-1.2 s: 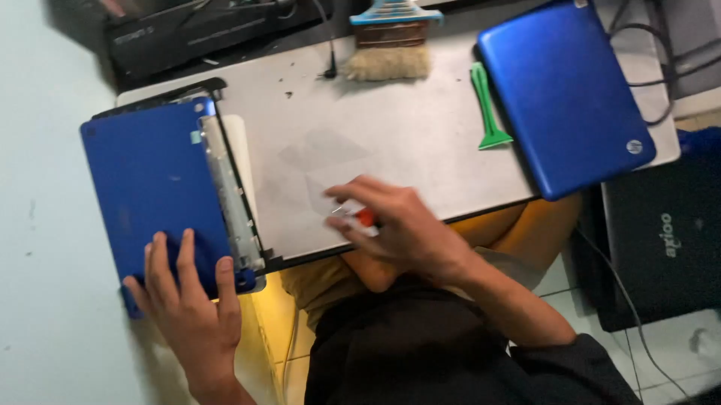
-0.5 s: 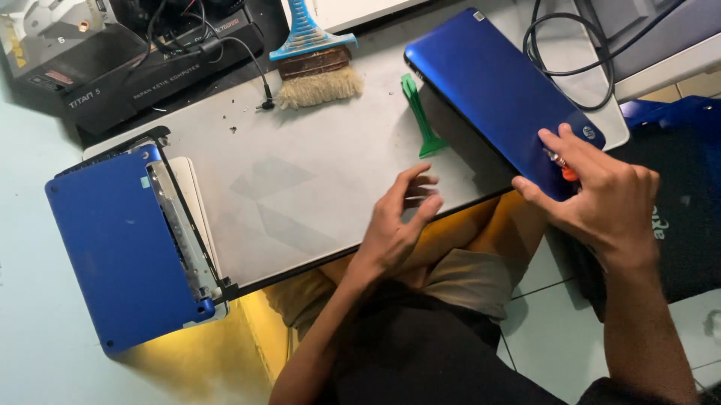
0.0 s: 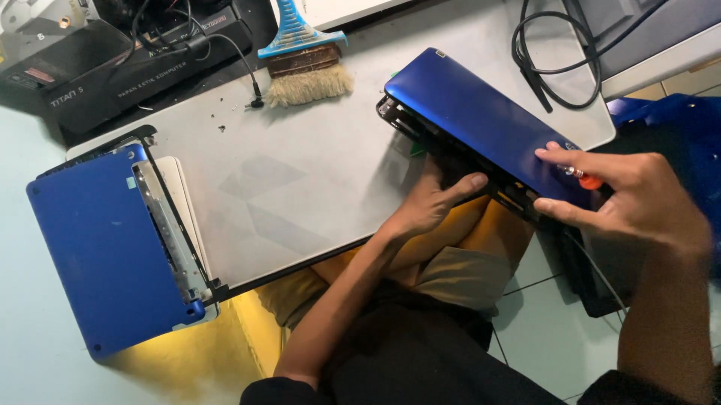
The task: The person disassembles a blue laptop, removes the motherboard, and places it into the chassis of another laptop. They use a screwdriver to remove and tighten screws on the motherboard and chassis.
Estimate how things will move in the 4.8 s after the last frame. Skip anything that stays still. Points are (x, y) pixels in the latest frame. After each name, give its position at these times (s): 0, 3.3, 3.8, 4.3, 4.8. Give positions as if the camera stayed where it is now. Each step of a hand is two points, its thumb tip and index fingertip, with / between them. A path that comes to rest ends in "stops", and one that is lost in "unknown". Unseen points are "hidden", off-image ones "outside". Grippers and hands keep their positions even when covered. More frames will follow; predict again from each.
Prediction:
blue HP laptop: (490, 141) (310, 173) (321, 172) (317, 176) (308, 179)
orange and black screwdriver: (589, 181) (448, 50) (469, 117) (440, 148) (405, 177)
green plastic pry tool: (417, 147) (417, 147) (417, 147) (401, 145) (419, 141)
left hand: (481, 174)/(468, 135) (409, 242)/(367, 169) (408, 227)/(368, 170) (410, 230)/(357, 185) (380, 241)/(360, 214)
right hand: (553, 217)/(546, 154) (404, 41)/(423, 20) (426, 122)/(452, 119) (415, 159)/(426, 155) unknown

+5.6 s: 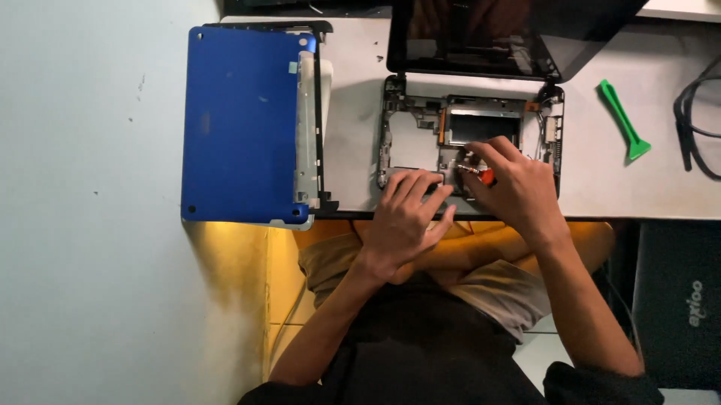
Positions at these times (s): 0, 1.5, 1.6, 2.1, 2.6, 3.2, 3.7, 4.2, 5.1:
blue HP laptop: (473, 118) (521, 118) stops
orange and black screwdriver: (487, 177) (663, 74) (665, 71) (680, 90) (637, 87) (377, 156) (341, 123) (329, 122) (352, 114)
blue laptop bottom cover: (242, 124) (242, 124) (242, 124) (242, 124) (242, 124) (233, 123) (198, 121) (221, 118) (201, 114)
black laptop keyboard frame: (311, 121) (311, 121) (311, 121) (311, 121) (311, 121) (311, 121) (294, 118) (287, 122) (231, 107)
left hand: (453, 205)/(450, 190) (543, 237)/(555, 178) (542, 237)/(553, 178) (548, 224)/(548, 176) (504, 235)/(504, 198) (306, 213)/(270, 175) (244, 196)/(210, 169) (296, 209)/(241, 166) (203, 194)/(193, 154)
right hand: (464, 174)/(468, 149) outside/(693, 17) outside/(690, 16) outside/(664, 7) (578, 88)/(591, 57) (343, 171)/(340, 147) (306, 132)/(327, 121) (293, 118)/(296, 117) (322, 125)/(336, 86)

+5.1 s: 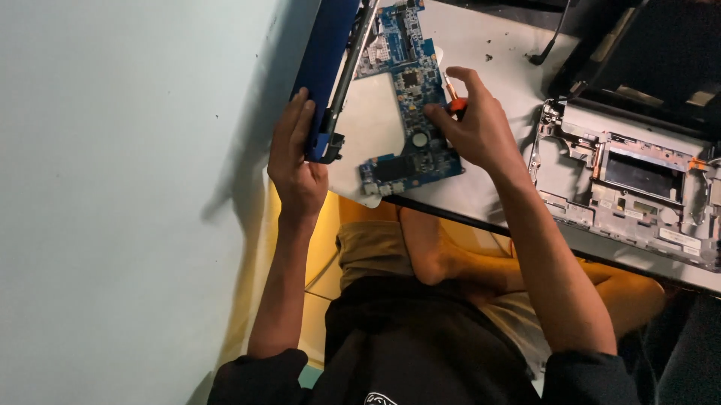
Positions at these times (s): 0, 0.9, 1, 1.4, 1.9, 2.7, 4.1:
orange and black screwdriver: (457, 106) (664, 222) (692, 238) outside (681, 290) (701, 236) (638, 234)
blue laptop bottom cover: (323, 68) (342, 79) (351, 86) (351, 87) (354, 82) stops
black laptop keyboard frame: (353, 68) (401, 88) (417, 102) (409, 111) stops
blue motherboard: (417, 101) (689, 189) (712, 210) outside (710, 245) (648, 214) (601, 217)
left hand: (308, 146)/(310, 104) (337, 147)/(351, 123) (337, 151)/(363, 132) (322, 182)/(362, 139) (604, 297)/(648, 216) (582, 221)/(616, 178) (535, 230)/(524, 147)
right hand: (425, 109)/(449, 73) (714, 221)/(710, 208) outside outside (652, 265)/(670, 261) (642, 258)/(667, 185) (596, 264)/(615, 201)

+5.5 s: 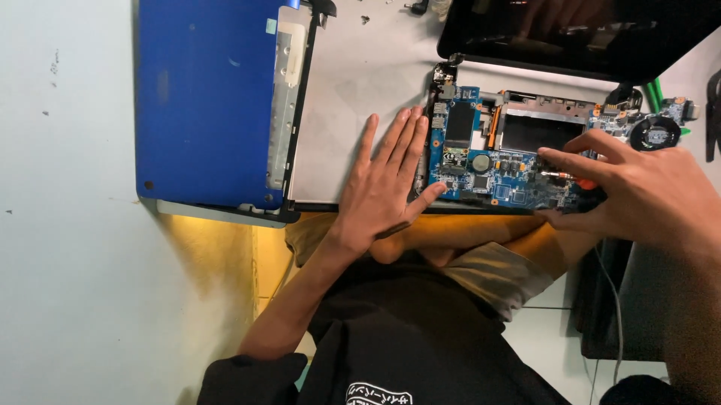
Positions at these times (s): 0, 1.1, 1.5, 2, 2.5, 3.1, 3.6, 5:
orange and black screwdriver: (586, 182) (587, 186) (578, 201) (567, 219) (535, 236) (509, 239) (546, 290) (662, 209)
blue motherboard: (530, 175) (541, 177) outside (597, 156) (559, 171) (539, 176) (530, 180) (541, 177)
left hand: (449, 187)/(426, 119) (450, 193)/(428, 117) (453, 193)/(430, 117) (454, 194)/(431, 116) (453, 190)/(432, 117) (441, 178)/(462, 130) (462, 189)/(465, 134) (459, 208)/(438, 120)
right hand: (549, 235)/(541, 151) (542, 226)/(547, 153) outside (583, 187)/(588, 218) (535, 196)/(529, 222) (512, 203)/(500, 207) (543, 257)/(507, 241) (590, 207)/(647, 176)

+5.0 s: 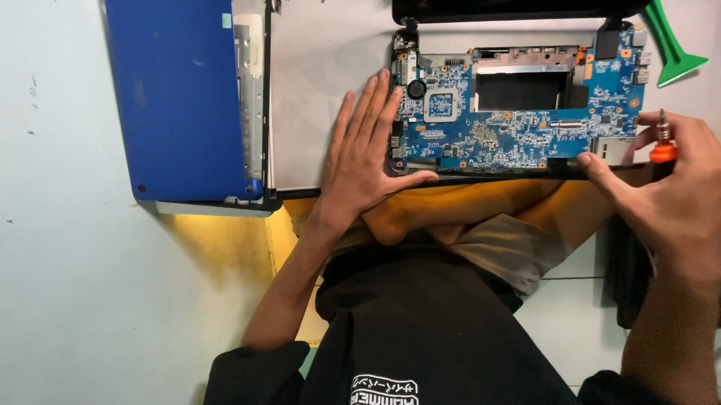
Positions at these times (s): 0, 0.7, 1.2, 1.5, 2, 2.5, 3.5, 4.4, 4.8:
orange and black screwdriver: (662, 154) (671, 152) (640, 158) (605, 161) (666, 131) (645, 116) outside outside (570, 101)
tiny screw: hidden hidden hidden hidden hidden hidden hidden outside (528, 67)
left hand: (439, 179)/(401, 89) (398, 142)/(396, 90) (400, 138)/(399, 88) (412, 138)/(409, 85) (496, 155)/(504, 83) (496, 153)/(500, 76) (492, 160)/(485, 89) (480, 139)/(479, 99) (477, 112)/(485, 83)
right hand: (582, 162)/(643, 119) (583, 166)/(647, 117) (567, 165)/(624, 125) (560, 164)/(605, 124) (602, 129)/(634, 82) (575, 131)/(631, 76) outside outside (551, 107)/(556, 77)

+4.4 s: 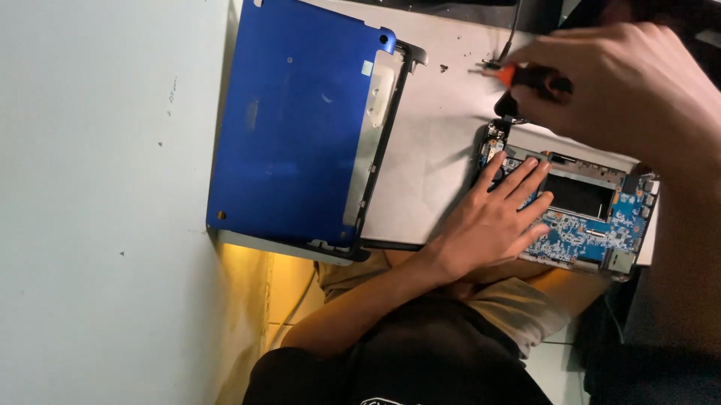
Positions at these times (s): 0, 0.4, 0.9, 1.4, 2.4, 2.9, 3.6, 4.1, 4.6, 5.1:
orange and black screwdriver: (527, 77) (629, 217) (623, 238) (617, 242) (607, 239) (639, 237) outside outside (711, 242) outside
tiny screw: (472, 71) (597, 182) (589, 200) (589, 206) (578, 207) (584, 206) (674, 239) (674, 232) (671, 231) hidden
left hand: (547, 230)/(551, 196) (551, 208)/(566, 187) (591, 213)/(602, 195) (592, 210)/(599, 199) (578, 212)/(576, 205) (583, 215)/(596, 196) (556, 267)/(618, 245) (555, 271)/(622, 246) (576, 282)/(624, 246) (717, 248)/outside
right hand: (524, 90)/(517, 65) (611, 218)/(619, 196) (602, 233)/(613, 214) (599, 236)/(608, 219) (597, 235)/(604, 219) (631, 234)/(662, 214) outside (713, 238)/outside (687, 240)/outside (702, 201)/outside

